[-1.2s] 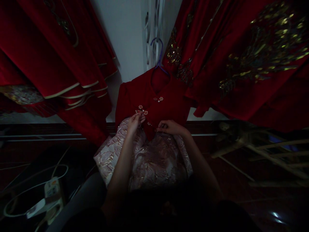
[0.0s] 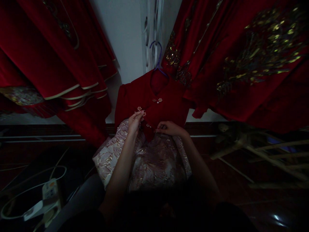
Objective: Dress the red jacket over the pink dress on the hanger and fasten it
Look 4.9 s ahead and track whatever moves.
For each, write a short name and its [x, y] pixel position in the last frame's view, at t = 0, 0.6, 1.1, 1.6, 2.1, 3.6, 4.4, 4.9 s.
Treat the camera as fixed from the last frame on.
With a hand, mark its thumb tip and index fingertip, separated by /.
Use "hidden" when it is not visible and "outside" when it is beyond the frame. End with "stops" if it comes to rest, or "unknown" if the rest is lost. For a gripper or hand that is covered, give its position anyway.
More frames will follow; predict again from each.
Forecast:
red jacket: [153, 104] [153, 104] [154, 105] [155, 104] [155, 104] [154, 90] [131, 120] [131, 120]
pink brocade dress: [146, 159] [146, 159] [146, 159] [146, 159] [146, 159] [146, 159] [150, 149] [150, 148]
left hand: [144, 112]/[143, 112] [154, 106]/[155, 105] [159, 102]/[159, 100] [159, 104]/[159, 103] [154, 101]/[154, 97] [131, 92]/[129, 92] [127, 96]/[129, 91] [132, 86]/[131, 91]
right hand: [157, 131]/[158, 131] [161, 132]/[161, 132] [167, 128]/[165, 126] [166, 126]/[164, 123] [155, 86]/[163, 84] [180, 85]/[185, 85] [189, 84]/[190, 88] [191, 83]/[189, 86]

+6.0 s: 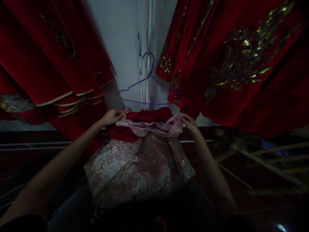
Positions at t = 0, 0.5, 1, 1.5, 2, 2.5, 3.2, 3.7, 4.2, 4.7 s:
red jacket: [142, 119] [142, 119] [142, 119] [142, 119] [142, 119] [142, 119] [142, 119] [142, 119] [120, 128] [116, 116]
pink brocade dress: [144, 161] [145, 161] [144, 160] [145, 161] [146, 160] [145, 157] [143, 153] stops
purple plastic hanger: [150, 81] [149, 82] [144, 82] [145, 82] [147, 81] [150, 79] stops
left hand: [125, 115]/[125, 116] [151, 117]/[151, 116] [143, 124]/[144, 124] [144, 124]/[143, 124] [150, 123]/[149, 123] [138, 106]/[138, 107] [109, 98]/[109, 102] [124, 89]/[124, 92] [119, 116]/[116, 116] [109, 85]/[107, 88]
right hand: [179, 116]/[179, 118] [178, 112]/[177, 114] [187, 110]/[185, 111] [187, 110]/[185, 111] [177, 94]/[177, 97] [176, 91]/[177, 94] [175, 92]/[177, 93] [175, 92]/[177, 94] stops

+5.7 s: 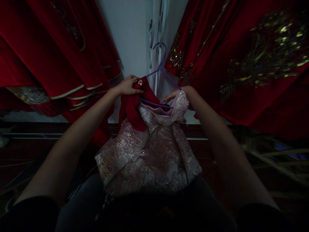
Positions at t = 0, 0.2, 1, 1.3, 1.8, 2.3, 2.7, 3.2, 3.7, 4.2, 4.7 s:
red jacket: [136, 103] [137, 102] [153, 93] [158, 94] [167, 97] [161, 99] [161, 98] [157, 104] [155, 104] stops
left hand: [143, 93]/[141, 81] [141, 91]/[138, 83] [137, 91]/[137, 85] [137, 93]/[138, 86] [140, 96]/[141, 89] [149, 97]/[143, 89] [135, 89]/[133, 84] [157, 108]/[159, 102] [153, 109]/[151, 104] [152, 111]/[155, 107] [156, 110]/[156, 109]

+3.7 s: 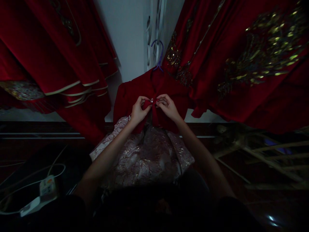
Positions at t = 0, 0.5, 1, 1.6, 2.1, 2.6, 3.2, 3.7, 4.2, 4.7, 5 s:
left hand: [151, 106]/[149, 101] [150, 108]/[153, 104] [154, 107]/[154, 106] [154, 109]/[155, 109] [157, 104]/[156, 105] [152, 108]/[149, 104] [135, 110]/[134, 109] [136, 111]/[135, 110] [139, 111]/[138, 109] [139, 113]/[138, 111] [139, 118]/[138, 114]
right hand: [156, 103]/[158, 99] [154, 103]/[156, 101] [155, 105]/[155, 101] [157, 107]/[158, 104] [153, 116]/[163, 100] [169, 114]/[172, 110] [158, 118]/[160, 113] [144, 110]/[145, 108] [141, 109]/[140, 108] [143, 109]/[140, 108] [152, 118]/[149, 117]

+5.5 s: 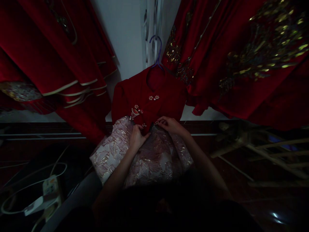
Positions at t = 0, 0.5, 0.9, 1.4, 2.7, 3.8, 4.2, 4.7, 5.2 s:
left hand: [149, 133]/[142, 128] [143, 128]/[145, 121] [144, 127]/[145, 125] [145, 127]/[145, 126] [147, 129]/[146, 126] stops
right hand: [159, 124]/[157, 121] [158, 125]/[158, 123] [157, 128]/[157, 125] [156, 125]/[158, 121] [150, 127]/[152, 125] [151, 126]/[152, 125] stops

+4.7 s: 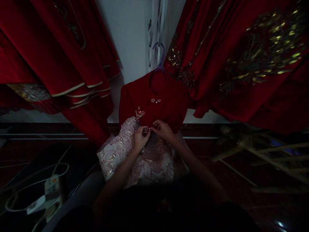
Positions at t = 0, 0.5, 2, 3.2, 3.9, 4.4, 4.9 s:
left hand: [150, 131]/[149, 128] [151, 131]/[149, 128] [150, 130]/[149, 129] [144, 110]/[145, 111] [146, 113]/[144, 114] [165, 102]/[167, 100] [161, 102]/[160, 100]
right hand: [152, 128]/[153, 125] [153, 128]/[154, 124] [153, 129]/[153, 127] [157, 130]/[157, 129] [157, 130]/[156, 129] [158, 132]/[159, 130] [159, 131]/[159, 130]

